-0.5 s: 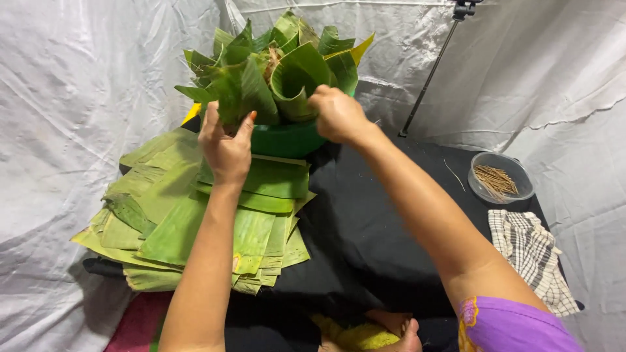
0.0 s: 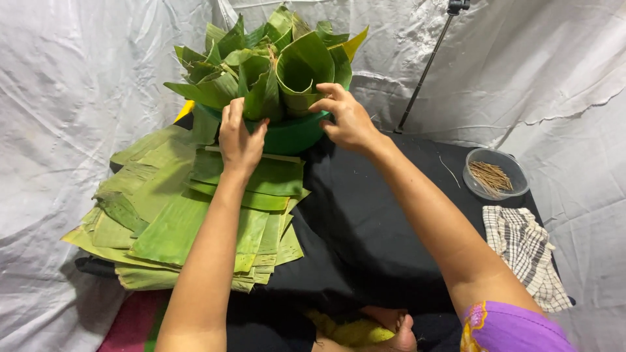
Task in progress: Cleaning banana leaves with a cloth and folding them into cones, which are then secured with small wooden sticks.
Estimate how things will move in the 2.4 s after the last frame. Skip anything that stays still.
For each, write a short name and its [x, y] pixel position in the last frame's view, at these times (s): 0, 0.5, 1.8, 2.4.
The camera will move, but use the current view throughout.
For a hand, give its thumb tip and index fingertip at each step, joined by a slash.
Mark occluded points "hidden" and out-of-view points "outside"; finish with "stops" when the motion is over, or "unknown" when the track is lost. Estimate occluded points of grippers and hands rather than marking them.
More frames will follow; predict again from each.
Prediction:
wide open banana leaf cone: [304, 77] [315, 86] stops
flat bright green banana leaf: [189, 230] [189, 230] [199, 235] [308, 192]
left hand: [266, 119]/[249, 103] [253, 120]/[239, 94] [154, 243]/[137, 233] [222, 231]/[190, 212]
right hand: [322, 126]/[312, 111] [299, 140]/[300, 105] [248, 283]/[245, 240] [346, 217]/[345, 204]

